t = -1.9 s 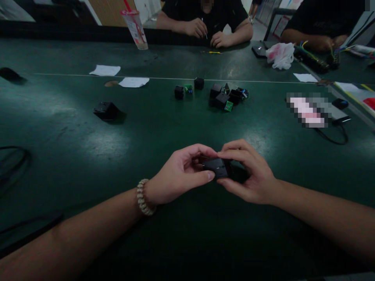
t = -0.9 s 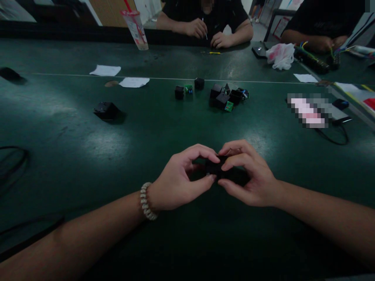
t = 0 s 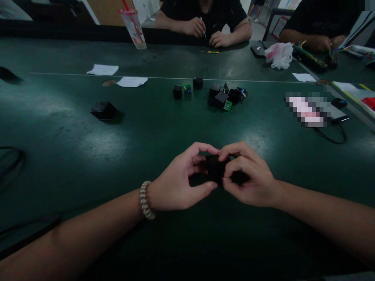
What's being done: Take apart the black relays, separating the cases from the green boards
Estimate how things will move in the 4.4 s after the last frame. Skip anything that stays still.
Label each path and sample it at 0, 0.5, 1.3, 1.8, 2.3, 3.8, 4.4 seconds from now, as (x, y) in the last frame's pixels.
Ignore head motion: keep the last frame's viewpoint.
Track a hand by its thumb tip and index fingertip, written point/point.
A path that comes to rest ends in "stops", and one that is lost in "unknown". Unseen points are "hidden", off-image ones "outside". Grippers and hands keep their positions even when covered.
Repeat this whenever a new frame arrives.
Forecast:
left hand: (218, 187)/(219, 155) (217, 183)/(219, 155) (215, 181)/(217, 159) (212, 183)/(218, 162) (212, 182)/(217, 162) (217, 176)/(225, 162) (219, 177)/(225, 161)
right hand: (226, 176)/(227, 180) (221, 180)/(221, 154) (225, 172)/(223, 168) (217, 187)/(218, 163) (223, 183)/(218, 163) (223, 175)/(221, 168) (223, 170)/(223, 165)

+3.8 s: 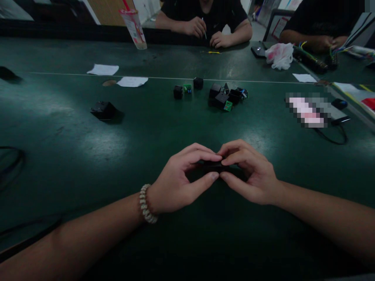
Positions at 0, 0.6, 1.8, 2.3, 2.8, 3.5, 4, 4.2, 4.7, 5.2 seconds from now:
black relay case: (212, 167) (212, 167) (207, 163) (210, 173) (206, 177) (200, 165) (199, 163) (195, 157) stops
green circuit board: hidden hidden hidden hidden (221, 173) (216, 166) (216, 164) (218, 157) (232, 103) (227, 104)
flat black cover plate: hidden hidden hidden hidden hidden (222, 164) (223, 161) (225, 155) (228, 137) (230, 125)
left hand: (217, 176)/(225, 163) (219, 178)/(226, 161) (214, 171)/(217, 156) (217, 181)/(224, 170) (213, 180)/(222, 171) (213, 175)/(215, 160) (213, 170)/(214, 159) (211, 165)/(210, 152) stops
right hand: (223, 175)/(221, 169) (223, 170)/(223, 165) (218, 176)/(220, 164) (222, 172)/(224, 172) (226, 174)/(216, 166) (219, 176)/(217, 162) (218, 171)/(219, 158) (221, 162)/(219, 153) (237, 108)/(236, 102) (227, 125)/(230, 117)

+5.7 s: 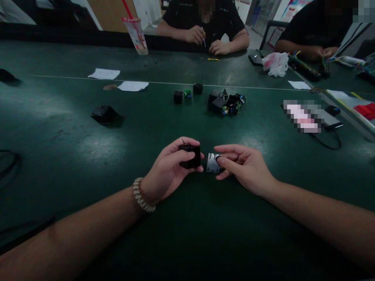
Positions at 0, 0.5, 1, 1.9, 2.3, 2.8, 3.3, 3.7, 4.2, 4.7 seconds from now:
black relay case: (190, 156) (193, 158) (194, 159) (194, 162) (194, 162) (194, 161) (193, 160) (193, 159) (194, 154) (201, 150)
flat black cover plate: (214, 163) (215, 157) hidden hidden hidden hidden (246, 112) stops
black end cap with pins: hidden hidden hidden hidden (217, 90) (216, 110) (217, 146) (219, 155) (221, 159) (223, 152)
left hand: (197, 154)/(198, 145) (197, 149)/(201, 146) (194, 146)/(202, 147) (195, 150)/(201, 149) (196, 150)/(201, 149) (196, 149)/(202, 149) (195, 147)/(200, 147) (194, 146)/(201, 147) (185, 144)/(200, 142) (196, 147)/(202, 141)
right hand: (216, 163)/(213, 150) (217, 164)/(214, 148) (245, 104)/(247, 94) (213, 92)/(215, 93) (219, 88)/(216, 87) (217, 107)/(212, 104) (218, 156)/(218, 138) (222, 167)/(218, 149) (221, 169)/(218, 153) (220, 163)/(223, 146)

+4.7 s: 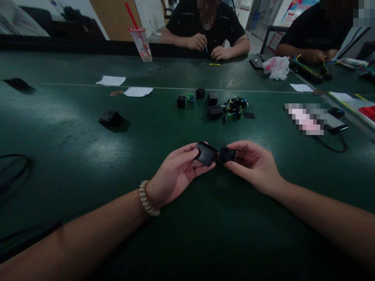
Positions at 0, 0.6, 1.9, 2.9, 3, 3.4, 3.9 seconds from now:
black relay case: (206, 153) (208, 151) (214, 155) stops
left hand: (201, 150)/(206, 145) (206, 159)/(203, 142) (213, 169)/(209, 151) (215, 168)/(212, 147) (215, 169)/(212, 147) (215, 169)/(211, 148) (213, 166)/(211, 147)

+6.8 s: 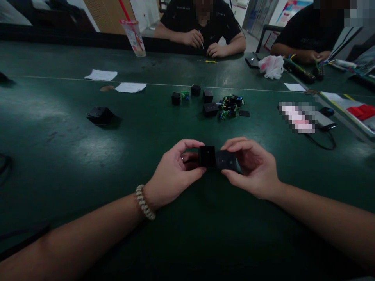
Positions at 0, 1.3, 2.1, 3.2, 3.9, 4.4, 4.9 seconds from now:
black relay case: (207, 156) (211, 163) stops
black end cap with pins: (226, 160) (219, 167) (220, 166) (219, 166) (226, 141) (246, 117) (260, 100)
left hand: (211, 171)/(204, 147) (213, 179)/(211, 153) stops
right hand: (223, 173)/(229, 155) (218, 178)/(217, 160) (219, 179)/(218, 160) (217, 179)/(216, 162) (223, 153)/(226, 136) (245, 122)/(254, 107) (232, 135)/(230, 133)

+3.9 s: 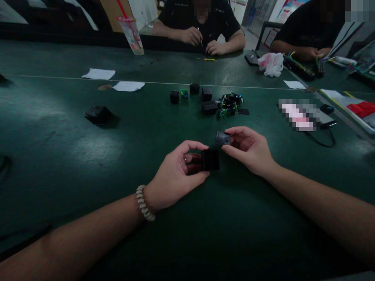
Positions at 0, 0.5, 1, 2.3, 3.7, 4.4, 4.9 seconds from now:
black end cap with pins: (223, 139) (244, 114) (258, 97) stops
small black relay cube: (175, 97) (175, 97) (175, 97) (175, 99) (209, 140) (219, 156) (230, 164)
black relay block: (209, 108) (209, 108) (209, 108) (207, 99) stops
right hand: (221, 151)/(224, 134) (244, 120)/(253, 105) (231, 133)/(229, 131) (176, 107)/(171, 91) (213, 154)/(211, 139) (223, 175)/(221, 148) (228, 181)/(226, 161)

